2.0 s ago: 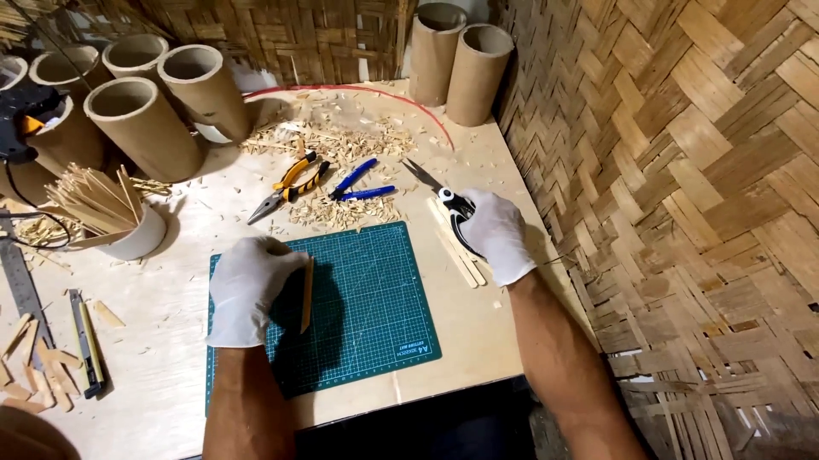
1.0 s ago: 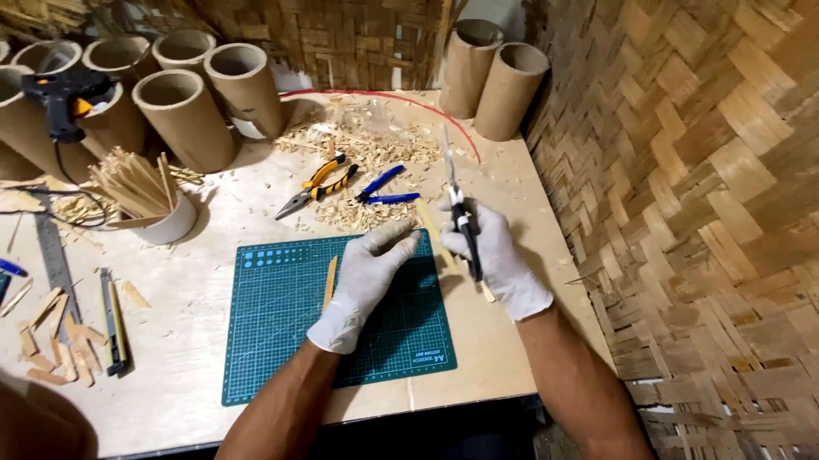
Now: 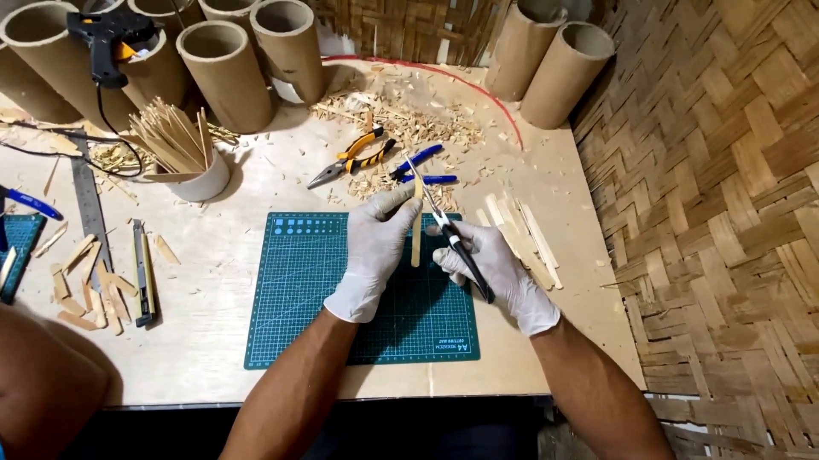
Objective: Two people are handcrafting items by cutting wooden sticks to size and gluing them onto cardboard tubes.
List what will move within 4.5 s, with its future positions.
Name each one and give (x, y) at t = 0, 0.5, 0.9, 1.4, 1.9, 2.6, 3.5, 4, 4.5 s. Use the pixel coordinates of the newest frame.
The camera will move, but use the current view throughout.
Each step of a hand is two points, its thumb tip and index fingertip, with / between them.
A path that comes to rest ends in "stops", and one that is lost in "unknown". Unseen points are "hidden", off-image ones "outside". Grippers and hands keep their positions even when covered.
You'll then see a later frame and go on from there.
black and white scissors: (444, 224) (444, 224) (445, 225) (446, 230) (445, 230) (450, 229) (504, 188) (485, 200) (441, 224)
flat wooden craft stick: (417, 225) (419, 228) (420, 231) (426, 240) (424, 243) (428, 245) (436, 207) (450, 237) (413, 228)
left hand: (422, 200)/(413, 182) (424, 204)/(416, 186) (429, 208)/(420, 191) (438, 219)/(433, 204) (437, 220)/(430, 204) (440, 222)/(433, 206) (425, 206)/(417, 199) (454, 236)/(458, 226) (422, 201)/(415, 184)
right hand: (427, 253)/(427, 233) (428, 252)/(430, 238) (433, 257)/(435, 242) (430, 252)/(433, 244) (430, 256)/(437, 246) (426, 248)/(434, 237) (469, 214)/(484, 186) (459, 225)/(469, 191) (427, 253)/(429, 234)

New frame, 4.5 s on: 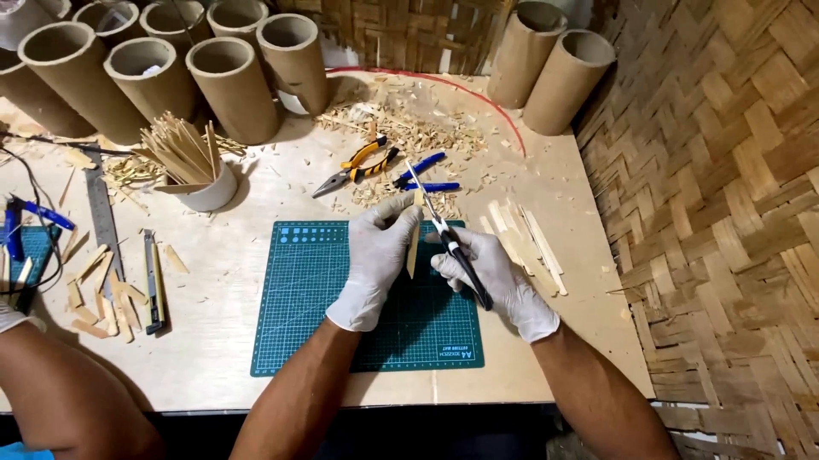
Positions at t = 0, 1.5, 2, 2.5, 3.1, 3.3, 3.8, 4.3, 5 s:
black and white scissors: (443, 230) (443, 235) (442, 237) (441, 236) (469, 221) (528, 191) (509, 216) (503, 199) (449, 229)
flat wooden craft stick: (415, 235) (422, 243) (423, 246) (423, 251) (415, 246) (400, 247) (381, 262) (363, 275) hidden
flat wooden craft stick: hidden hidden hidden hidden hidden hidden hidden (476, 256) (422, 229)
left hand: (424, 208)/(417, 192) (433, 218)/(423, 210) (435, 219)/(424, 210) (434, 222)/(425, 213) (429, 217)/(420, 204) (411, 221)/(407, 198) (401, 227)/(386, 219) (474, 247)/(465, 229) (432, 213)/(417, 194)
right hand: (429, 259)/(431, 240) (429, 262)/(433, 250) (424, 263)/(429, 254) (426, 259)/(434, 259) (447, 242)/(452, 224) (513, 213)/(516, 200) (513, 236)/(517, 217) (476, 229)/(484, 198) (438, 260)/(440, 241)

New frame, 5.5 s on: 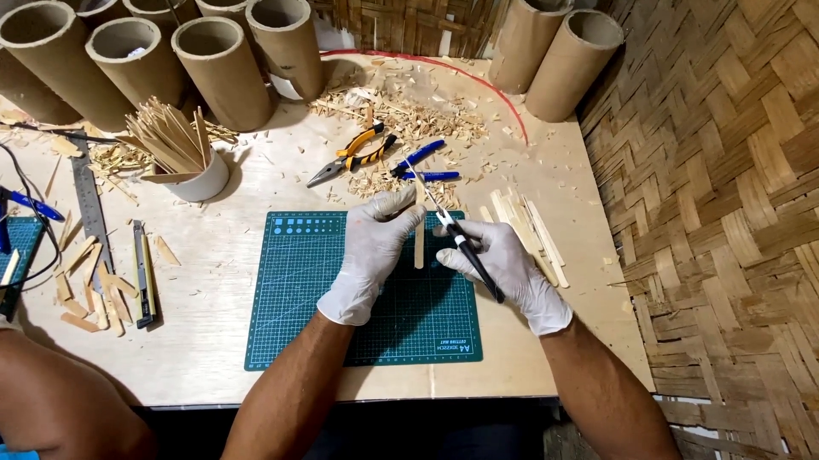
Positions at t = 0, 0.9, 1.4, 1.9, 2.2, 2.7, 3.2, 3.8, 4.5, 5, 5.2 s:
black and white scissors: (448, 224) (449, 227) (448, 229) (446, 228) (445, 228) (447, 229) (443, 229) (452, 213) (506, 185) (508, 187) (490, 195)
flat wooden craft stick: (420, 225) (422, 239) (423, 240) (423, 244) (424, 245) (425, 245) (421, 246) (424, 235) (437, 203) (457, 227) (451, 234)
left hand: (426, 208)/(414, 186) (438, 225)/(429, 206) (438, 224)/(429, 205) (443, 227)/(433, 210) (442, 227)/(432, 212) (439, 228)/(425, 209) (436, 231)/(426, 210) (436, 220)/(428, 201) (423, 198)/(405, 185) (450, 231)/(452, 212) (456, 239)/(456, 231)
right hand: (438, 256)/(439, 235) (434, 258)/(435, 237) (436, 261)/(437, 245) (432, 264)/(437, 248) (434, 257)/(438, 242) (434, 255)/(441, 246) (427, 256)/(432, 245) (432, 243)/(437, 228) (471, 208)/(483, 181) (482, 221)/(494, 179) (463, 220)/(472, 184)

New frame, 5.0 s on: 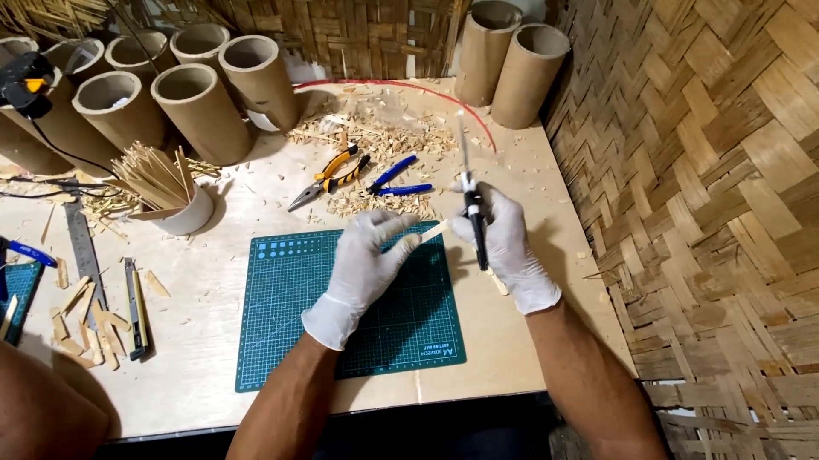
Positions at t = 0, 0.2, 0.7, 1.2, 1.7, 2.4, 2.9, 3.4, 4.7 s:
black and white scissors: (470, 193) (453, 202) (416, 232) (413, 231) (415, 232) (412, 232) (412, 236) (413, 235) (465, 197)
flat wooden craft stick: (426, 235) (421, 242) (379, 236) (381, 235) (383, 236) (391, 250) (388, 252) (391, 255) (378, 239)
left hand: (420, 239)/(420, 221) (427, 247)/(427, 240) (390, 211)/(383, 197) (392, 210)/(384, 199) (397, 211)/(386, 200) (407, 226)/(392, 211) (401, 226)/(388, 212) (405, 229)/(395, 216) (384, 219)/(380, 201)
right hand: (449, 228)/(457, 187) (431, 228)/(436, 194) (403, 261)/(404, 243) (403, 265)/(407, 245) (404, 266)/(408, 250) (401, 262)/(405, 255) (399, 266)/(406, 258) (399, 262)/(404, 256) (459, 212)/(458, 203)

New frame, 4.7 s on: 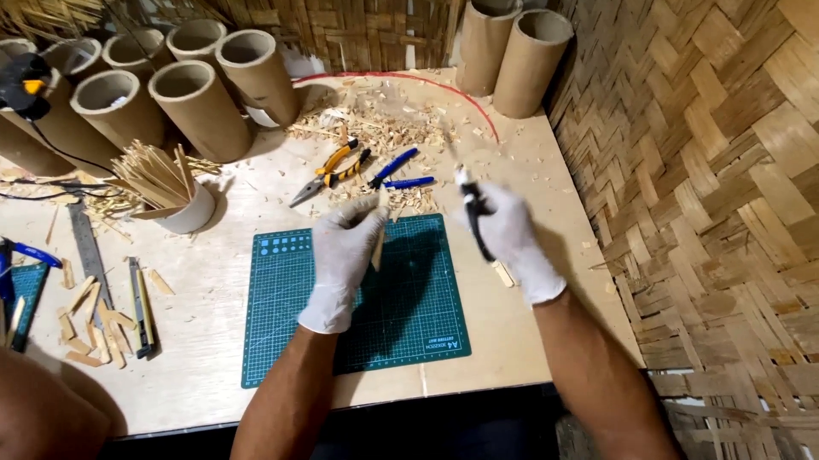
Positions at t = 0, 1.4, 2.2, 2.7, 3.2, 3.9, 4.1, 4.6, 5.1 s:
black and white scissors: (467, 189) (502, 190) (466, 189) (420, 221) (420, 226) (424, 225) stops
flat wooden craft stick: (380, 234) (342, 270) stops
flat wooden craft stick: hidden hidden (419, 230) (390, 222) (394, 226) (398, 227) (400, 230) (405, 236) (406, 240)
left hand: (386, 213)/(381, 195) (418, 236)/(421, 226) (436, 220)/(422, 202) (391, 201)/(376, 179) (398, 208)/(384, 188) (403, 211)/(391, 191) (403, 210)/(391, 193) (411, 220)/(403, 203) (410, 219)/(399, 202)
right hand: (461, 204)/(461, 196) (490, 222)/(500, 199) (441, 216)/(443, 190) (407, 253)/(412, 228) (409, 257)/(411, 232) (411, 248)/(413, 228) (407, 249)/(411, 230) (414, 255)/(418, 234) (410, 257)/(417, 238)

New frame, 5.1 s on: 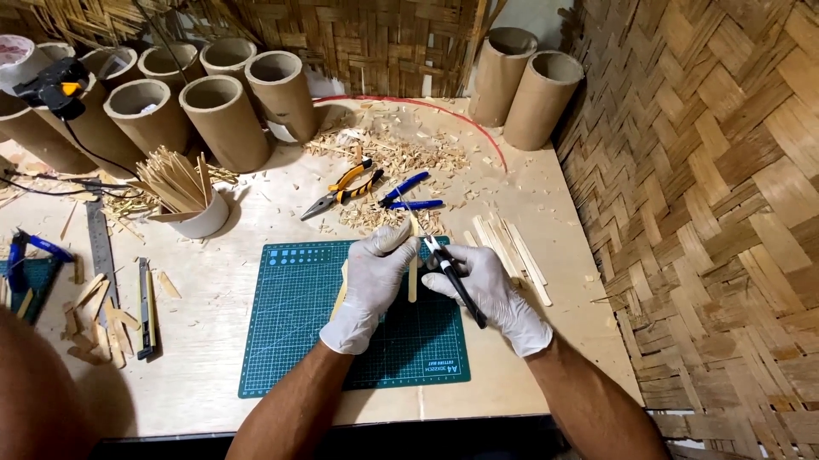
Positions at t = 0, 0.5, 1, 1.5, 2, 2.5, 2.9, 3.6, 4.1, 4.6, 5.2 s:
black and white scissors: (436, 252) (437, 250) (435, 250) (453, 233) (494, 212) (437, 243) (428, 250) stops
flat wooden craft stick: (413, 261) (417, 264) (415, 264) (405, 233) (444, 265) (402, 248) (400, 249) (401, 252) (411, 263) (410, 265) (412, 269)
left hand: (419, 241)/(409, 224) (429, 249)/(419, 230) (428, 243)/(416, 226) (402, 218)/(390, 219) (455, 265)/(451, 251) (406, 226)/(398, 212) (405, 224)/(394, 209) (407, 225)/(396, 214) (424, 236)/(410, 224) (420, 236)/(405, 224) (421, 239)/(410, 229)
right hand: (416, 279)/(425, 260) (421, 272)/(424, 253) (417, 273)/(425, 261) (432, 255)/(440, 224) (465, 234)/(477, 204) (422, 271)/(428, 252) (416, 279)/(419, 259) (417, 283)/(420, 266) (416, 277)/(417, 255) (417, 280)/(422, 264) (417, 278)/(423, 268)

